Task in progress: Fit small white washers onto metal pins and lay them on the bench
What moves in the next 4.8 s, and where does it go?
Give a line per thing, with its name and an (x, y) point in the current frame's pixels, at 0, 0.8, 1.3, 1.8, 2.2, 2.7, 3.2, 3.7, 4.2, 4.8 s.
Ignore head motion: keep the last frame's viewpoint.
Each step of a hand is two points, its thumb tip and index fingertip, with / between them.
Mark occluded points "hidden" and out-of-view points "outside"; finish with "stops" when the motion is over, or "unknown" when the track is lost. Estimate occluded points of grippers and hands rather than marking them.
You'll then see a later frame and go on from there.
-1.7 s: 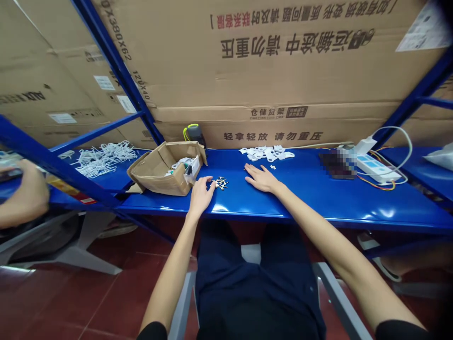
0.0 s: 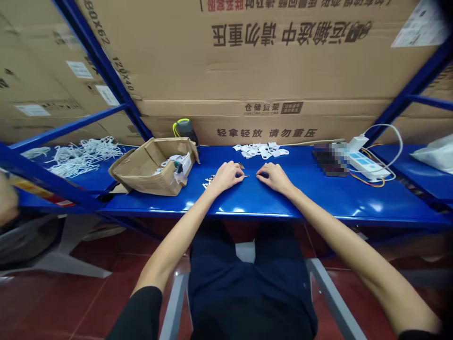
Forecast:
small brass pin: hidden (228, 186) (244, 181) (240, 172) (239, 172) (239, 172) hidden hidden hidden hidden
small white washer: hidden (225, 185) (245, 175) (263, 167) hidden hidden hidden hidden hidden hidden
left hand: (244, 176)/(243, 178) (228, 171)/(228, 173) (244, 181)/(244, 183) (238, 173)/(236, 172) (221, 174)/(223, 175) (233, 185)/(234, 186) (254, 167)/(253, 166) (247, 179)/(247, 180) stops
right hand: (258, 175)/(256, 177) (272, 168)/(267, 166) (242, 182)/(241, 183) (264, 170)/(260, 168) (265, 170)/(260, 166) (258, 173)/(253, 171) (253, 171)/(251, 170) (251, 177)/(248, 178) (249, 181)/(247, 182) (251, 182)/(251, 183)

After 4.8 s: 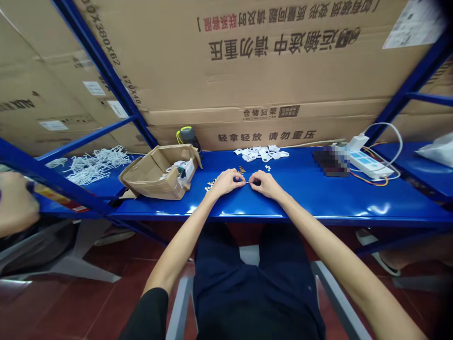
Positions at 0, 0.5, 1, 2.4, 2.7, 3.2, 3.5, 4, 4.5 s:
small brass pin: (247, 183) (241, 175) hidden hidden hidden hidden hidden hidden hidden
left hand: (246, 182)/(245, 184) (239, 176)/(240, 176) (216, 187)/(215, 187) (247, 186)/(247, 186) (240, 181)/(240, 182) (229, 176)/(229, 177) (214, 184)/(215, 184) (242, 189)/(243, 189) (245, 186)/(245, 187)
right hand: (252, 184)/(252, 186) (265, 175)/(262, 176) (264, 174)/(259, 175) (249, 186)/(248, 186) (254, 183)/(255, 183) (268, 176)/(264, 171) (264, 177)/(258, 173) (247, 188)/(244, 187) (250, 186)/(250, 187)

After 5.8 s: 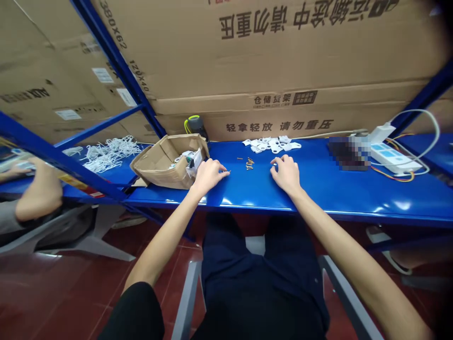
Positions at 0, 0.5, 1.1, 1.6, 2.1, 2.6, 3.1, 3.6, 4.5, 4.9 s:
small brass pin: hidden (256, 177) (240, 163) hidden hidden hidden hidden hidden hidden hidden
small brass pin: hidden hidden hidden hidden hidden (256, 179) (255, 178) (240, 173) hidden hidden
left hand: (227, 171)/(226, 172) (256, 178)/(255, 180) (237, 163)/(237, 165) (228, 156)/(229, 156) (225, 170)/(223, 171) (256, 179)/(254, 180) (255, 178)/(254, 180) (237, 172)/(237, 173) (235, 168)/(235, 164) (243, 176)/(242, 176)
right hand: (274, 167)/(271, 165) (256, 179)/(255, 179) (270, 168)/(266, 170) (277, 167)/(270, 166) (275, 167)/(268, 167) (255, 180)/(254, 181) (256, 179)/(256, 179) (265, 172)/(263, 173) (279, 166)/(276, 164) (263, 174)/(258, 170)

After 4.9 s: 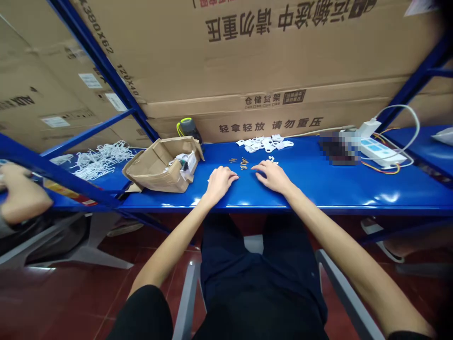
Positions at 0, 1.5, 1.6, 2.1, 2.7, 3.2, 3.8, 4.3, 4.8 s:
small brass pin: hidden (247, 182) (247, 181) (232, 174) hidden hidden hidden hidden hidden
left hand: (237, 176)/(236, 176) (247, 181)/(249, 182) (247, 181)/(249, 182) (229, 175)/(229, 176) (219, 164)/(219, 164) (218, 177)/(216, 176) (241, 176)/(238, 178) (247, 179)/(246, 179) (248, 180)/(248, 181)
right hand: (257, 173)/(252, 170) (248, 181)/(248, 183) (248, 182)/(248, 183) (255, 176)/(256, 176) (269, 166)/(266, 163) (268, 167)/(264, 165) (258, 172)/(255, 170) (253, 178)/(251, 177) (254, 178)/(251, 179)

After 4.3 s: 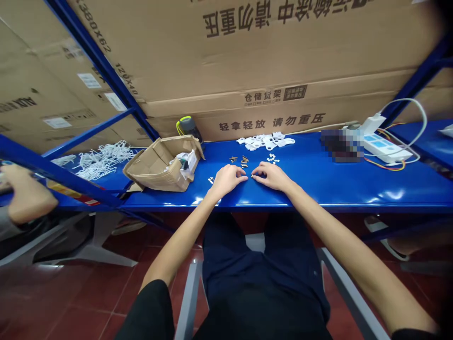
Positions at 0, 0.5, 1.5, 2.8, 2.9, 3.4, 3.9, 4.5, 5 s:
small brass pin: (249, 178) (251, 177) (230, 163) hidden hidden hidden hidden hidden hidden
small brass pin: hidden hidden hidden (250, 179) (241, 176) (233, 164) hidden hidden hidden
left hand: (248, 177)/(247, 177) (249, 178)/(249, 180) (228, 163)/(228, 163) (246, 178)/(247, 179) (239, 176)/(239, 178) (231, 165)/(230, 166) (212, 174)/(214, 176) (255, 174)/(252, 176) (252, 175)/(252, 176)
right hand: (254, 176)/(252, 175) (255, 176)/(253, 178) (271, 164)/(266, 162) (253, 178)/(252, 179) (256, 174)/(256, 176) (271, 164)/(267, 162) (269, 163)/(265, 162) (256, 174)/(252, 173) (254, 175)/(252, 176)

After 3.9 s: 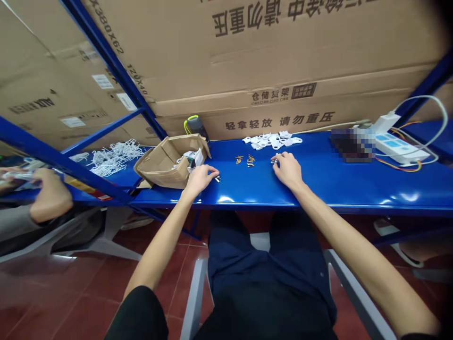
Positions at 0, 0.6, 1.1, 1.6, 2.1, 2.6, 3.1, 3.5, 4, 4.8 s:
small brass pin: hidden (261, 173) (258, 174) (245, 171) (238, 165) hidden hidden hidden hidden hidden
small brass pin: hidden hidden hidden hidden (232, 182) (240, 180) (249, 178) (256, 176) (257, 178) (238, 170)
left hand: (218, 173)/(220, 174) (261, 173)/(258, 175) (258, 174)/(258, 175) (242, 172)/(242, 173) (235, 166)/(235, 165) (239, 183)/(235, 184) (258, 176)/(254, 184) (255, 177)/(255, 175) (256, 177)/(256, 177) (236, 171)/(237, 173)
right hand: (276, 163)/(271, 161) (262, 173)/(258, 172) (260, 174)/(259, 175) (267, 169)/(265, 169) (275, 163)/(272, 163) (271, 165)/(268, 165) (269, 167)/(265, 167) (259, 178)/(258, 176) (258, 177)/(258, 178) (274, 166)/(274, 166)

